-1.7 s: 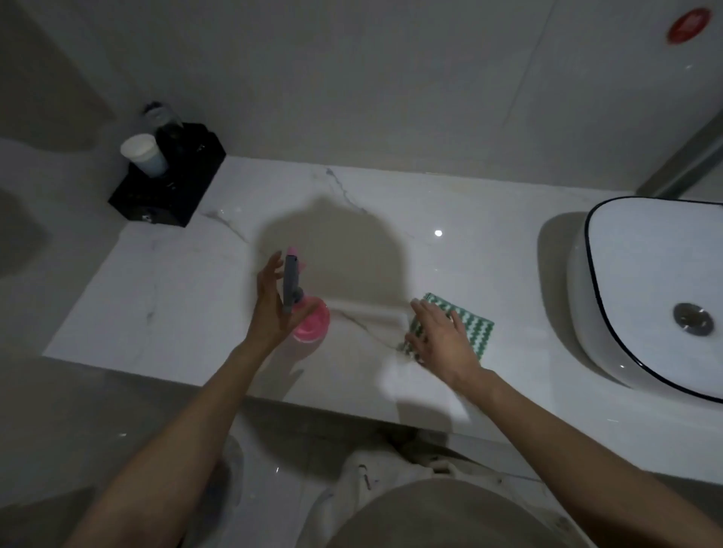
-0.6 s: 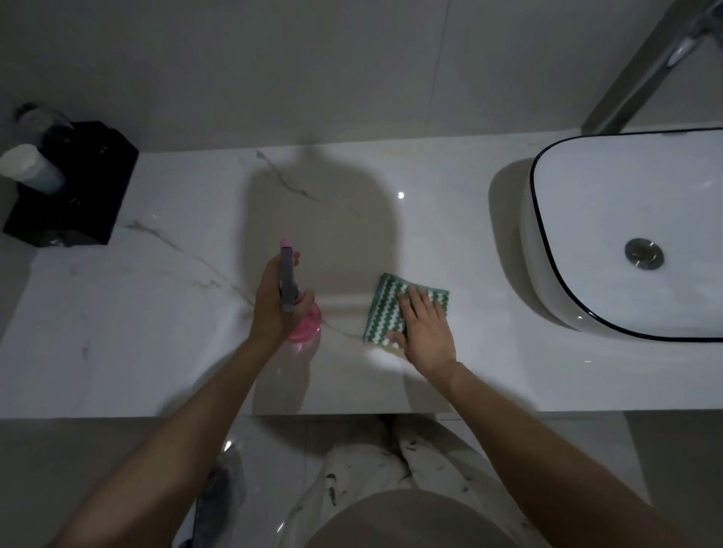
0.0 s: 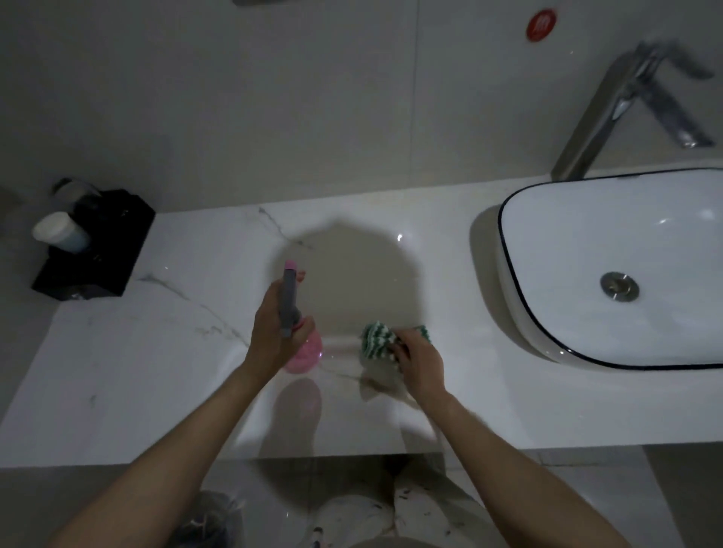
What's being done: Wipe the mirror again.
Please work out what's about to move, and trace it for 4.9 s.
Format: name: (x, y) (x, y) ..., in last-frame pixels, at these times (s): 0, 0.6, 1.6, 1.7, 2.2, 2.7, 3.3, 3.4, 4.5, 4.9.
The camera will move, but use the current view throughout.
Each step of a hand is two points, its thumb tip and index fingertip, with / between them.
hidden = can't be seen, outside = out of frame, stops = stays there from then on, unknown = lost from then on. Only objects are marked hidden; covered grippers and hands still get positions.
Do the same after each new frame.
pink spray bottle: (299, 337) (261, 146) outside outside hidden hidden outside outside outside outside
green and white zigzag cloth: (390, 342) (396, 58) outside outside hidden hidden hidden outside outside outside
left hand: (308, 318)/(304, 279) (279, 100)/(262, 47) outside outside unknown
right hand: (395, 341)/(391, 332) (413, 72)/(407, 64) outside outside unknown

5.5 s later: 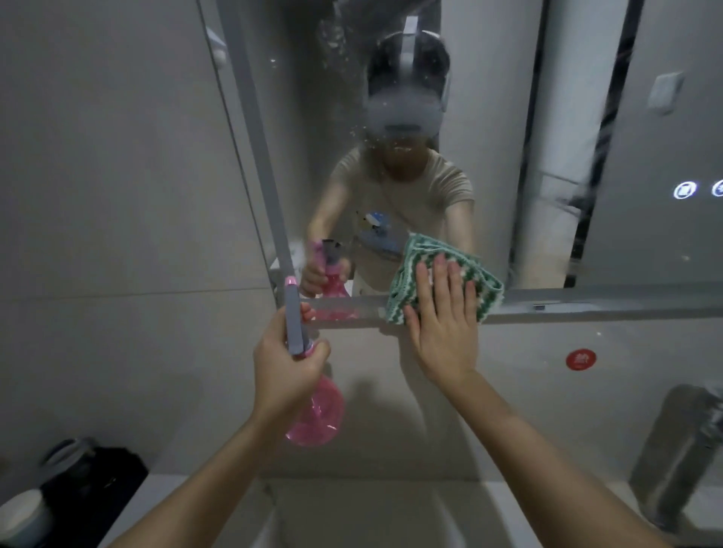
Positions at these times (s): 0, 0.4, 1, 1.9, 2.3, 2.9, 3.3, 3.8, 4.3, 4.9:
pink spray bottle: (310, 384) (211, 393) (253, 325) (241, 279) (183, 261) (321, 186) (348, 154) (183, 173) (225, 104) outside
green and white zigzag cloth: (444, 282) (322, 286) (379, 216) (402, 112) (297, 113) (520, 16) outside outside outside outside
left hand: (324, 339)/(316, 312) (221, 344)/(213, 315) (266, 281)/(254, 255) (257, 226)/(244, 196) (208, 207)/(188, 172) (334, 120)/(331, 82) (361, 83)/(361, 41) (195, 99)/(178, 67) (253, 20)/outside outside
right hand: (410, 299)/(427, 260) (296, 303)/(294, 265) (342, 235)/(348, 188) (352, 124)/(379, 67) (251, 134)/(258, 71) (462, 44)/outside (486, 4)/outside outside outside outside

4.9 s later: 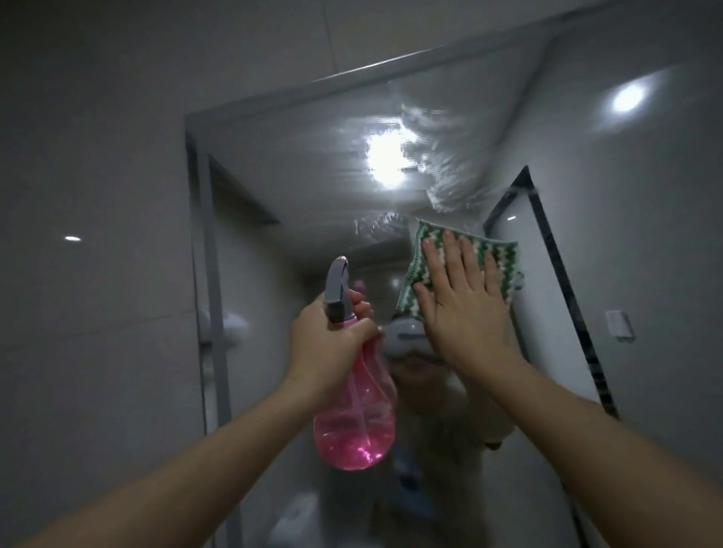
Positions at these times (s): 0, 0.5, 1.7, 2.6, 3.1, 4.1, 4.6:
pink spray bottle: (352, 386) (177, 404) (393, 338) (349, 223) (357, 239) (265, 225) (240, 257)
green and white zigzag cloth: (459, 275) (286, 254) (502, 226) (422, 102) (424, 150) (359, 97) (339, 178)
left hand: (373, 324)/(371, 299) (205, 338)/(202, 319) (409, 281)/(413, 258) (381, 183)/(377, 172) (390, 185)/(383, 177) (282, 171)/(279, 172) (255, 198)/(254, 194)
right hand: (420, 280)/(434, 238) (245, 259)/(259, 217) (467, 232)/(474, 187) (389, 103)/(397, 65) (390, 156)/(392, 115) (323, 97)/(332, 62) (304, 181)/(307, 140)

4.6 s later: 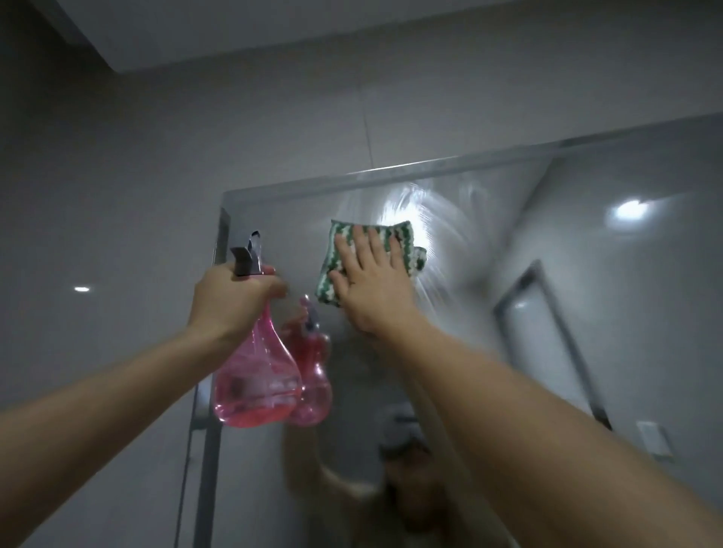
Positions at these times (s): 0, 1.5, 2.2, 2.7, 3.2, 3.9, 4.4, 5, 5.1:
pink spray bottle: (258, 345) (174, 345) (147, 348) (86, 354) (94, 479) (224, 348) (212, 391) outside outside
green and white zigzag cloth: (369, 264) (324, 201) (367, 197) (264, 200) (249, 321) (374, 221) (374, 250) (339, 372) (380, 371)
left hand: (284, 281)/(284, 278) (211, 286)/(206, 278) (192, 286)/(186, 274) (120, 301)/(131, 285) (147, 404)/(154, 381) (258, 293)/(257, 286) (249, 332)/(256, 312) (218, 468)/(214, 431) (248, 481)/(241, 442)
right hand: (334, 265)/(341, 225) (292, 200)/(302, 169) (334, 200)/(349, 169) (231, 205)/(239, 175) (212, 336)/(216, 291) (341, 228)/(343, 194) (338, 258)/(343, 221) (308, 401)/(295, 354) (348, 397)/(340, 348)

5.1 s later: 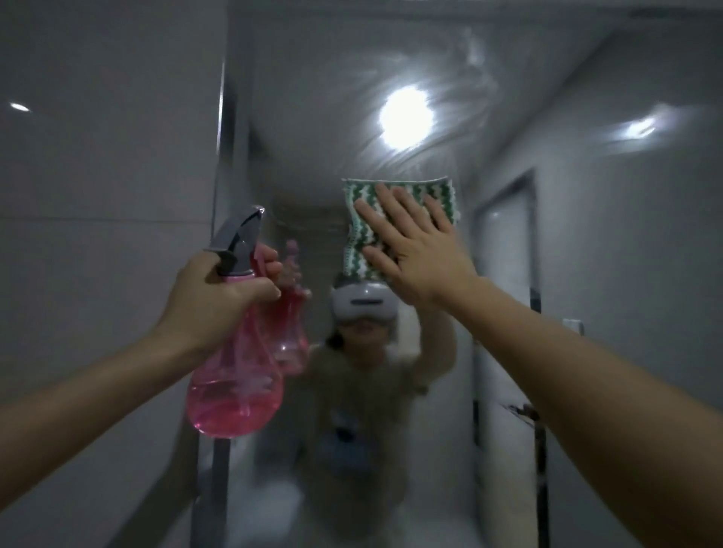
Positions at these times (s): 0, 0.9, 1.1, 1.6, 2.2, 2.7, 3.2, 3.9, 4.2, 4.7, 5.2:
pink spray bottle: (237, 348) outside outside outside outside outside (532, 518) (622, 463) (507, 473) (498, 501) outside
green and white zigzag cloth: (400, 227) (442, 504) (446, 529) outside outside (547, 539) (516, 366) (722, 334) (571, 297) (505, 302) outside
left hand: (285, 293)/(280, 262) outside/(355, 527) outside outside outside outside (529, 433)/(525, 399) (603, 394)/(624, 361) (503, 395)/(514, 354) (497, 414)/(489, 374) outside
right hand: (368, 245)/(363, 201) (407, 530)/(403, 476) outside/(406, 498) outside/(535, 517) outside outside/(510, 513) (496, 384)/(483, 339) (683, 338)/(691, 294) (533, 306)/(545, 260) (489, 317)/(474, 277) (704, 337)/(695, 291)

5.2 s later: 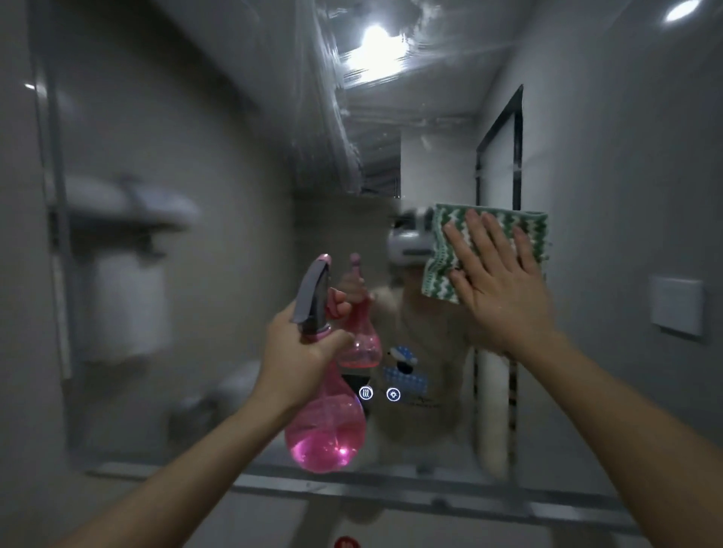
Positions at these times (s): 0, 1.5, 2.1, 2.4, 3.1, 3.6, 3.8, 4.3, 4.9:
pink spray bottle: (323, 391) (341, 295) (270, 269) (188, 282) (431, 298) (445, 242) (422, 191) (453, 218) (401, 229)
green and white zigzag cloth: (487, 255) (501, 161) (438, 120) (308, 155) (575, 155) (558, 72) outside (510, 57) (486, 79)
left hand: (356, 338)/(358, 298) (367, 240)/(372, 211) (311, 212)/(304, 183) (228, 229)/(222, 202) (456, 239)/(455, 213) (471, 189)/(473, 162) (452, 135)/(443, 114) (476, 173)/(488, 132) (429, 176)/(421, 150)
right hand: (452, 263)/(454, 217) (466, 168)/(473, 125) (396, 126)/(413, 73) (275, 170)/(286, 141) (537, 166)/(549, 115) (518, 82)/(526, 27) outside (473, 65)/(479, 10) (455, 95)/(448, 63)

